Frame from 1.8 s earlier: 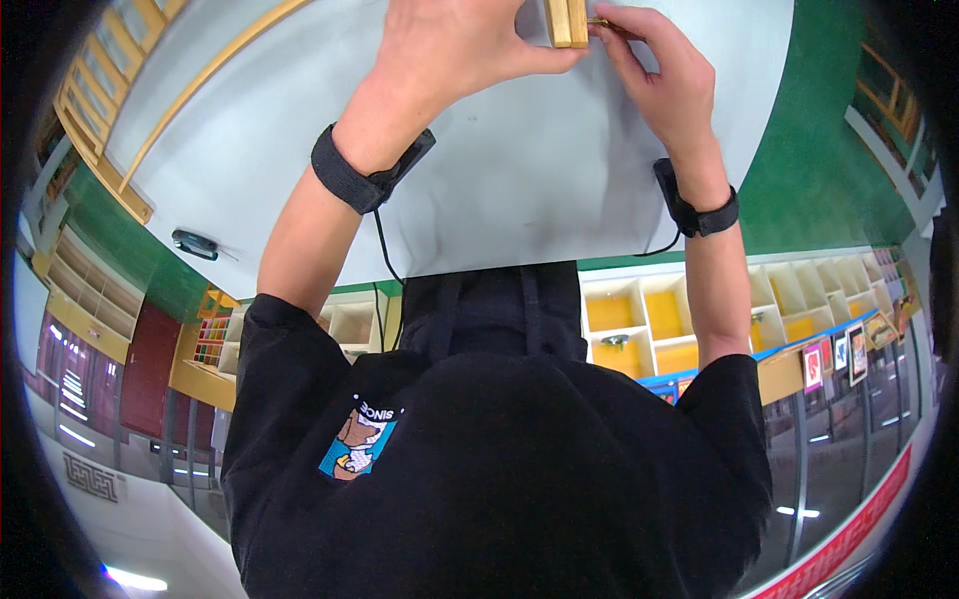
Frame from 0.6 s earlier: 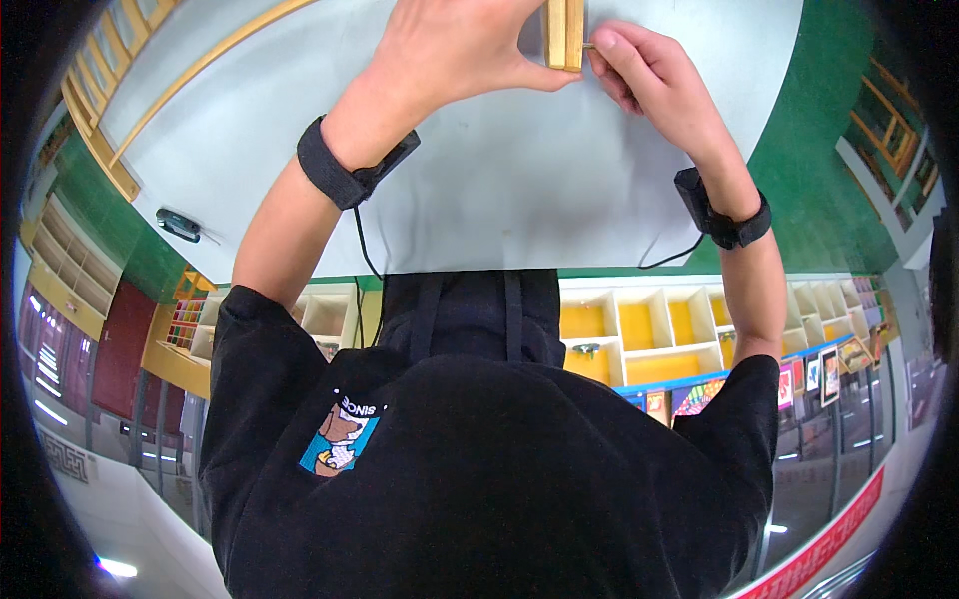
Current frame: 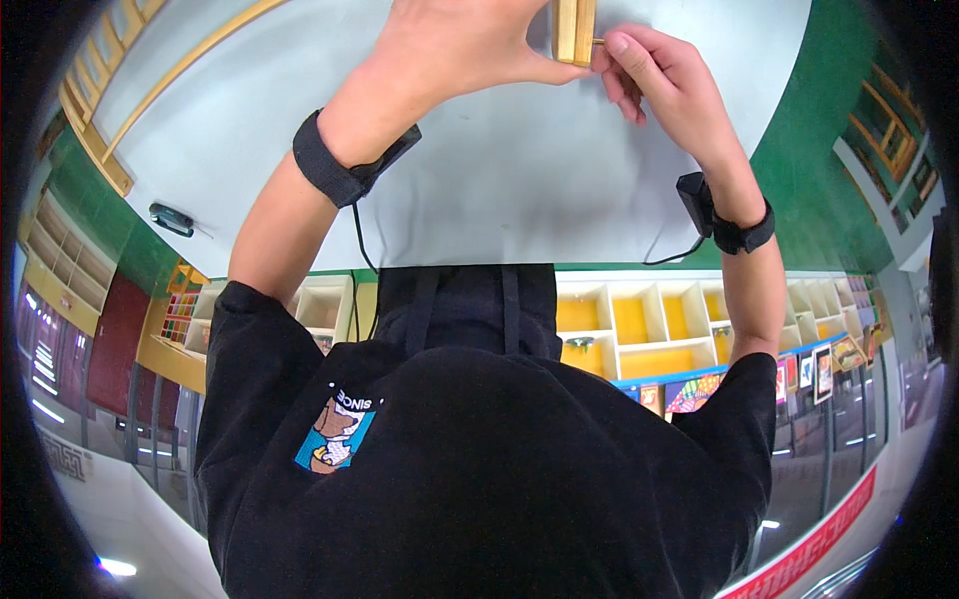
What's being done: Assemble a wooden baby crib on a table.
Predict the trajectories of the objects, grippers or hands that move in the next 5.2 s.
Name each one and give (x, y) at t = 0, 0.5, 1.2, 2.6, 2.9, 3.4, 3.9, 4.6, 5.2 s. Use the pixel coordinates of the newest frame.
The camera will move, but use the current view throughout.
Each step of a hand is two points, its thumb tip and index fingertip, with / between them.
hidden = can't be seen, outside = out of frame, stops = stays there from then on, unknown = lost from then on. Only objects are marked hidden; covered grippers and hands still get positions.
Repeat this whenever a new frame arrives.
brass bolt: (599, 42) (599, 42) (599, 38) (570, 21) (562, 20) (549, 18) (567, 27) (574, 33) (578, 28)
left hand: (575, 52)/outside (562, 47)/outside (568, 48)/outside (548, 32)/outside (541, 47)/(486, 21) (540, 19)/(507, 11) (551, 44)/(510, 20) (563, 35)/(514, 24) (566, 44)/(521, 19)
right hand: (622, 30)/(602, 57) (614, 62)/(613, 45) (611, 29)/(610, 60) (652, 71)/(659, 68) (667, 82)/(672, 73) (557, 9)/outside (573, 32)/(583, 11) (584, 20)/(593, 56) (582, 37)/(586, 24)

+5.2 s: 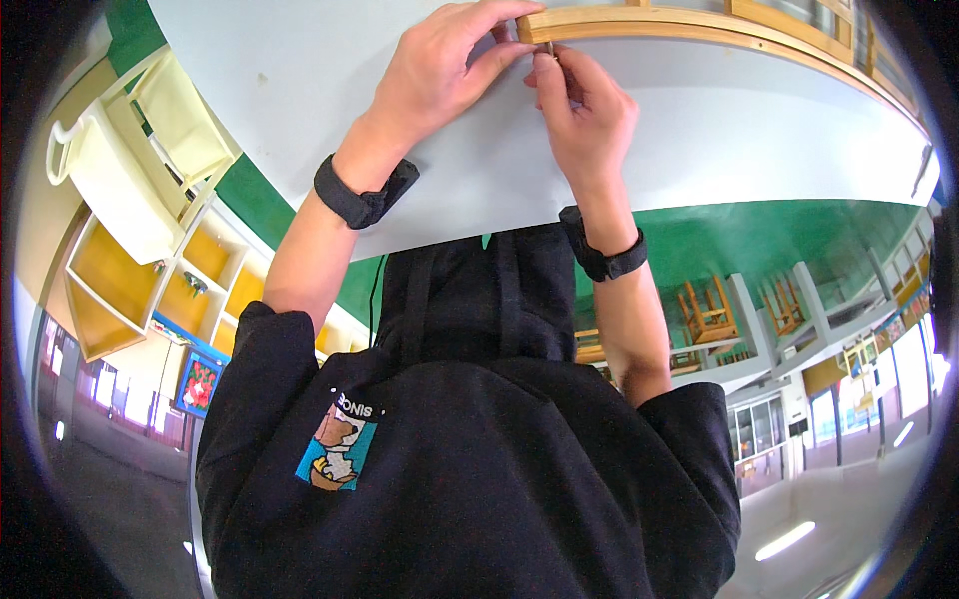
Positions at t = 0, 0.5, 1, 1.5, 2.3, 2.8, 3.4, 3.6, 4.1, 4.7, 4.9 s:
brass bolt: (550, 49) (555, 51) (559, 59) (560, 64) (581, 90) hidden hidden hidden hidden hidden (562, 94)
left hand: (524, 43)/(544, 2) (519, 44)/(551, 3) (522, 57)/(550, 11) (529, 58)/(555, 12) (534, 83)/(549, 49) (535, 107)/(549, 73) (527, 100)/(546, 81) (522, 104)/(532, 85) (526, 108)/(525, 94) (519, 109)/(527, 75) (517, 90)/(539, 54)
right hand: (533, 55)/(544, 56) (559, 48)/(538, 55) (555, 59)/(537, 69) (584, 58)/(545, 78) (573, 88)/(560, 98) (624, 109)/(557, 141) (605, 119)/(572, 159) (575, 121)/(558, 138) (578, 156)/(583, 139) (558, 110)/(547, 110) (581, 86)/(555, 126)

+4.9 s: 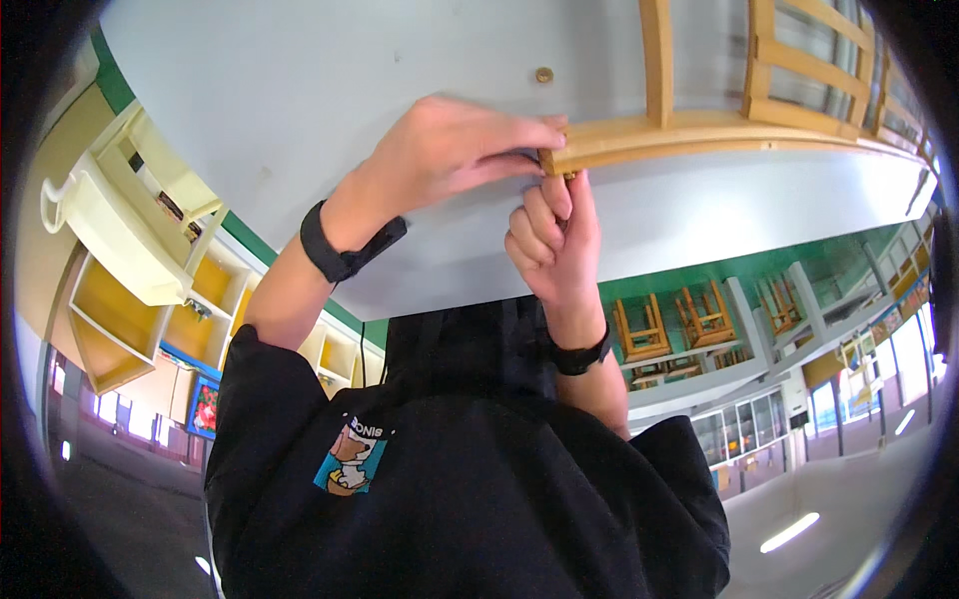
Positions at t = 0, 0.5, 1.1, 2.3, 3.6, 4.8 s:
brass bolt: (569, 175) (556, 151) (552, 147) (552, 156) hidden hidden
round brass nut: (544, 75) (544, 75) (544, 75) (544, 75) (562, 91) (562, 95)
left hand: (525, 171)/(549, 138) (521, 146)/(537, 111) (510, 137)/(528, 99) (515, 147)/(521, 119) (575, 123)/(544, 100) (561, 128)/(541, 107)
right hand: (587, 158)/(561, 205) (543, 153)/(556, 145) (545, 147)/(541, 139) (555, 153)/(562, 149) (579, 87)/(586, 76) (592, 94)/(583, 81)

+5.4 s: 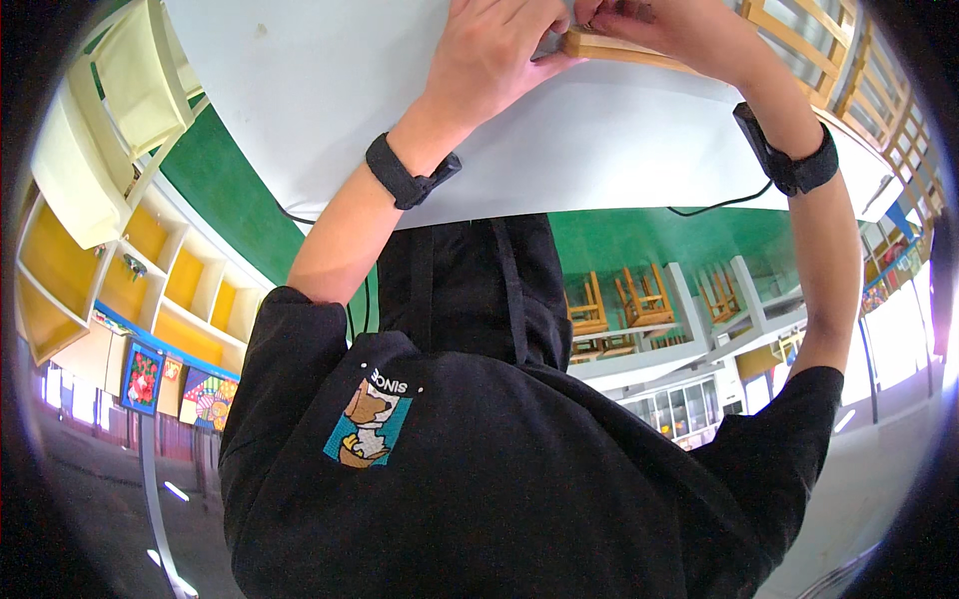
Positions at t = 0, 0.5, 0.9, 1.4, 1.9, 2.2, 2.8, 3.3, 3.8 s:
right hand: (607, 26)/(600, 15) (609, 20)/(599, 13) (608, 16)/(599, 13) (602, 11)/(598, 7) (588, 14)/(596, 11) outside (600, 10)/(606, 11) (586, 27)/(592, 20) (577, 36)/(586, 34)

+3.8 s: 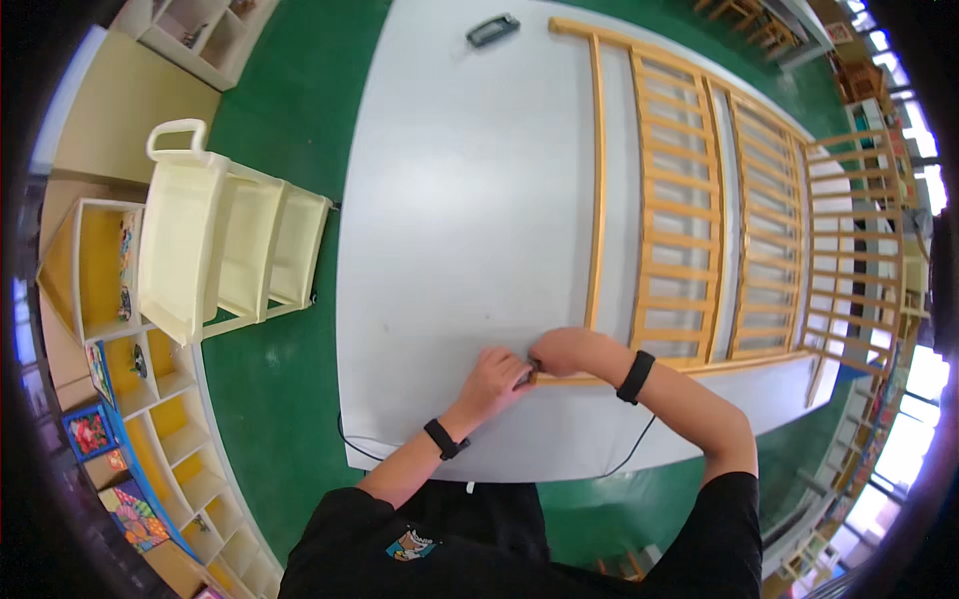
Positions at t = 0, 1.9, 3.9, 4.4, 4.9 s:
long wooden bar: hidden hidden (852, 346) (829, 410) (780, 331)
narrow slatted wooden panel: (677, 210) (677, 210) (677, 210) (677, 210) (678, 293)
left hand: (528, 383)/(527, 368) (540, 354)/(525, 347) (640, 434)/(631, 423) (610, 419)/(604, 411) (675, 325)/(669, 282)
right hand: (543, 364)/(549, 362) (545, 333)/(551, 327) (810, 395)/(807, 397) (817, 425)/(807, 434) (743, 417)/(736, 431)

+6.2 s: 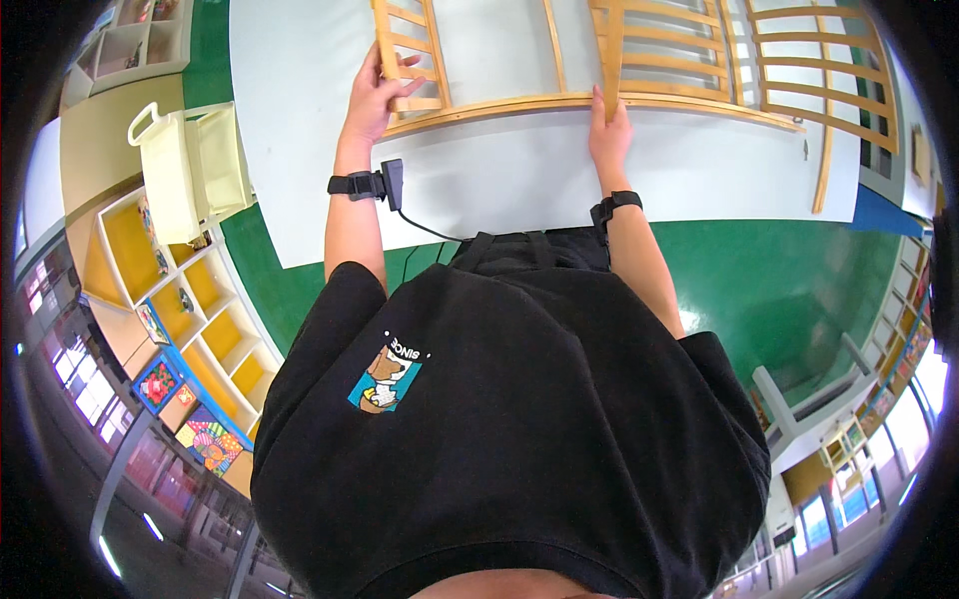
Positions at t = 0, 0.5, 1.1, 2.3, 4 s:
long wooden bar: (614, 52) (496, 48) (460, 28) (455, 14) (455, 14)
narrow slatted wooden panel: (412, 52) (377, 54) stops
left hand: (407, 78)/(396, 31) (373, 99)/(364, 75) (379, 139)/(350, 132) unknown
right hand: (596, 92)/(599, 88) (485, 82)/(502, 100) (472, 84)/(477, 80) (481, 73)/(488, 76) (786, 156)/(785, 154)

